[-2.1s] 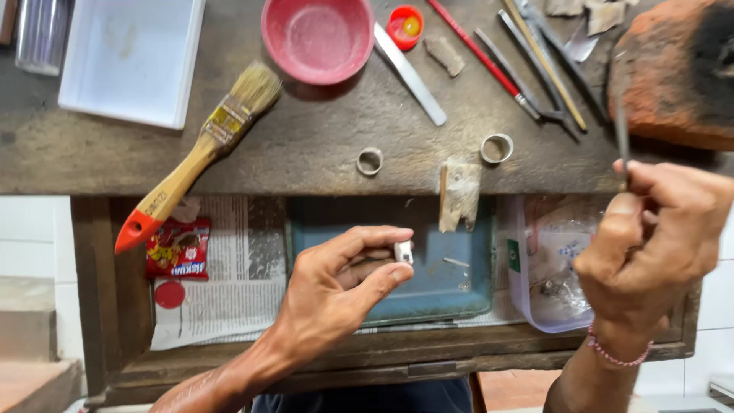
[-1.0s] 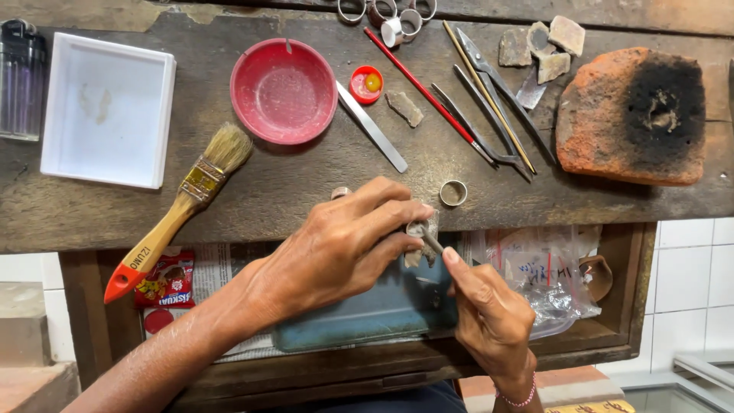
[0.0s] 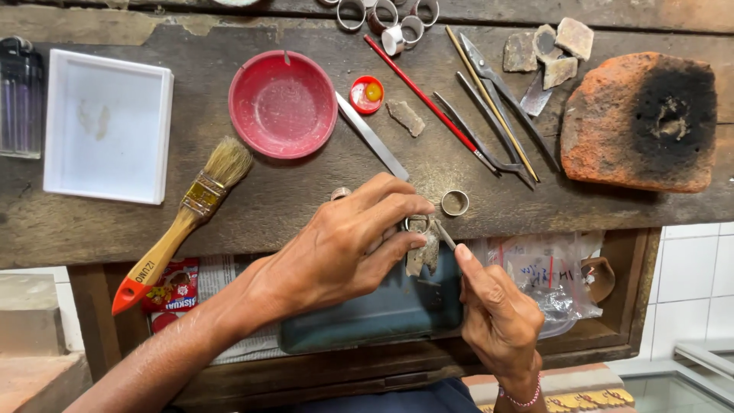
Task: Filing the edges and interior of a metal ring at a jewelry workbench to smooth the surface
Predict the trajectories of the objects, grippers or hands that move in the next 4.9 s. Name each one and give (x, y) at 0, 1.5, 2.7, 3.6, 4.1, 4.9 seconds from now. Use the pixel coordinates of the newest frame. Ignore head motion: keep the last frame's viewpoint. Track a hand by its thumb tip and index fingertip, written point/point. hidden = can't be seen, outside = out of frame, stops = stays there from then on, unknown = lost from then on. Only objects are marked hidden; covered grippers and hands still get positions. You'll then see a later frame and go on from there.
left hand: (421, 239)/(430, 208) (422, 237)/(423, 220) stops
right hand: (468, 275)/(465, 251) (482, 264)/(458, 250) (494, 241)/(458, 233) (498, 235)/(456, 227) (493, 244)/(465, 234) (502, 248)/(463, 238)

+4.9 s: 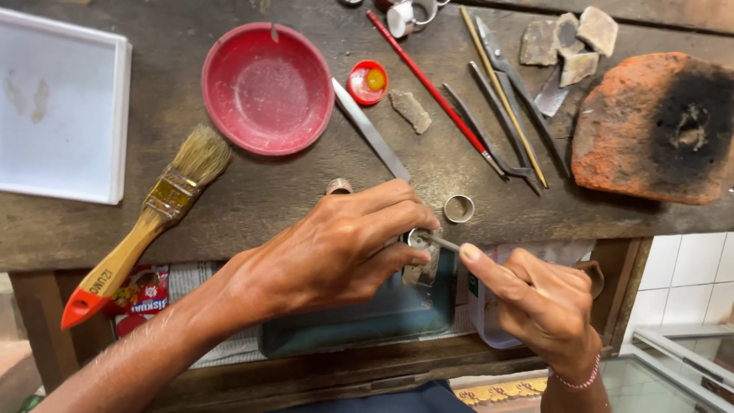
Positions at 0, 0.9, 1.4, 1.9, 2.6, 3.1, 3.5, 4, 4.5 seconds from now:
small metal file: (444, 243) (447, 246) (444, 249) (437, 243) (442, 250) (440, 246) (447, 263) (442, 248) (444, 241)
right hand: (509, 261)/(469, 250) (502, 265)/(470, 255) (489, 276)/(467, 261) (488, 273)/(460, 257) (482, 286)/(461, 267) (483, 287)/(459, 266) (490, 298)/(468, 278) (489, 286)/(462, 266) (497, 274)/(466, 255)

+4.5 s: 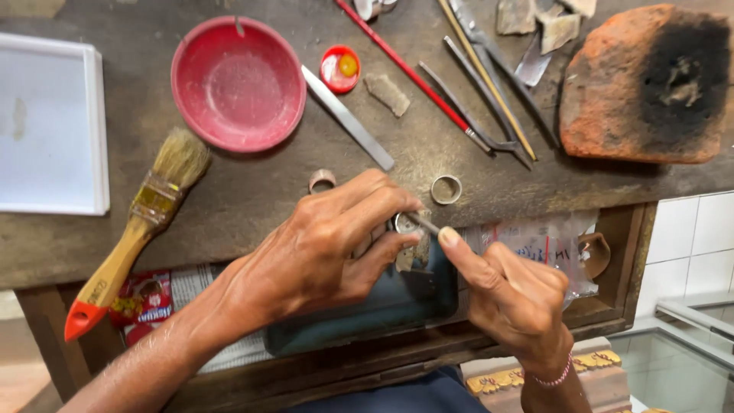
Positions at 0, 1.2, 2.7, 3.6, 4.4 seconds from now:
small metal file: (427, 225) (432, 244) (430, 244) (425, 232) (423, 230)
right hand: (483, 252)/(448, 237) (472, 280)/(450, 260) (472, 283)/(448, 261) (477, 268)/(445, 248) (467, 271)/(443, 247)

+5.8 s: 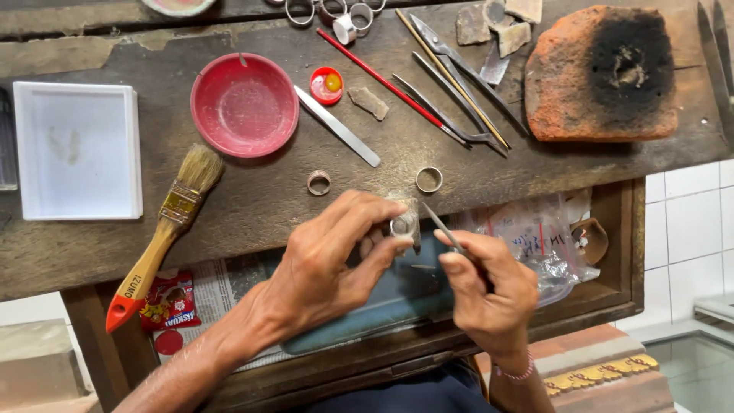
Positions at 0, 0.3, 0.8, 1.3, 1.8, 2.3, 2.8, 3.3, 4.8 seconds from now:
wide silver ring: (401, 226) (431, 274) (438, 286) (439, 289) (430, 294) (437, 285) stops
small metal file: (443, 229) (446, 253) (466, 280) (457, 282) (458, 284) (470, 274) (456, 261) (456, 260) (467, 268)
left hand: (407, 242)/(402, 215) (435, 292)/(432, 260) (433, 318)/(440, 278) (435, 319)/(439, 283) (426, 304)/(443, 272) (438, 320)/(433, 303) (438, 315)/(433, 278) (439, 317)/(437, 276) (437, 314)/(445, 278)
right hand: (450, 256)/(449, 237) (445, 276)/(444, 265) (456, 297)/(458, 286) (452, 302)/(453, 290) (452, 298)/(451, 289) (459, 289)/(460, 277) (449, 280)/(449, 269) (450, 278)/(449, 268) (452, 280)/(458, 272)

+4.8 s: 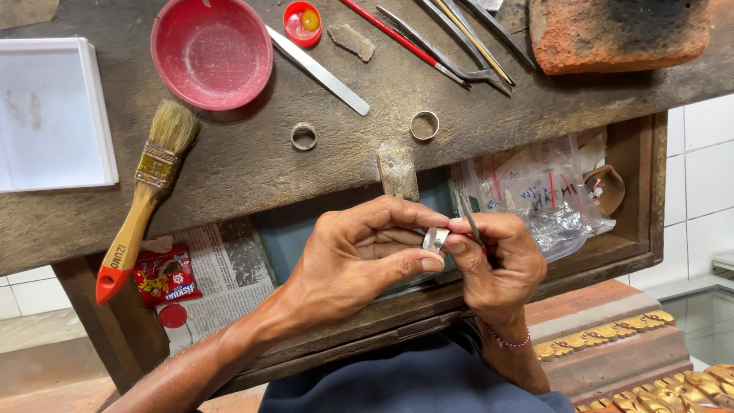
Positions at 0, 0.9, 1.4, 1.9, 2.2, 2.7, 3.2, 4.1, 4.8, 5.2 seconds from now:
wide silver ring: (435, 240) (409, 206) (376, 153) (375, 149) (370, 144) (367, 144) stops
small metal file: (471, 221) (463, 198) (432, 172) (413, 184) (410, 178) (406, 172) (405, 170) (397, 155) (410, 163) (400, 151)
left hand: (439, 267)/(447, 229) (419, 229)/(411, 183) (386, 167)/(385, 139) (382, 160)/(378, 132) (374, 151)/(373, 135) (373, 153)/(370, 137) (371, 155)/(369, 127) (371, 156)/(369, 132) (372, 155)/(366, 139) (371, 156)/(370, 134)
right hand: (456, 235)/(463, 226) (471, 224)/(457, 201) (455, 211)/(454, 187) (445, 208)/(429, 189) (448, 202)/(425, 184) (463, 194)/(424, 178) (437, 198)/(422, 176) (446, 177)/(414, 161) (463, 173)/(428, 167) (451, 160)/(416, 153)

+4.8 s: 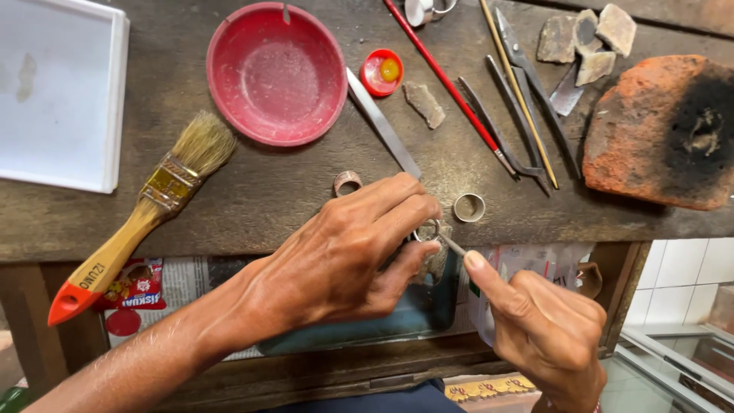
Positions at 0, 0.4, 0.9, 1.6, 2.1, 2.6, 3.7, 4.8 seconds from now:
small metal file: (454, 247) (447, 231) (452, 239) (448, 235) (444, 234) (453, 248) (446, 238) (450, 235)
right hand: (505, 274)/(474, 261) (496, 256)/(466, 242) (499, 263)/(472, 248) (490, 271)/(468, 251) (491, 264)/(463, 248) (508, 279)/(474, 264) (494, 278)/(468, 257) (499, 275)/(470, 251)

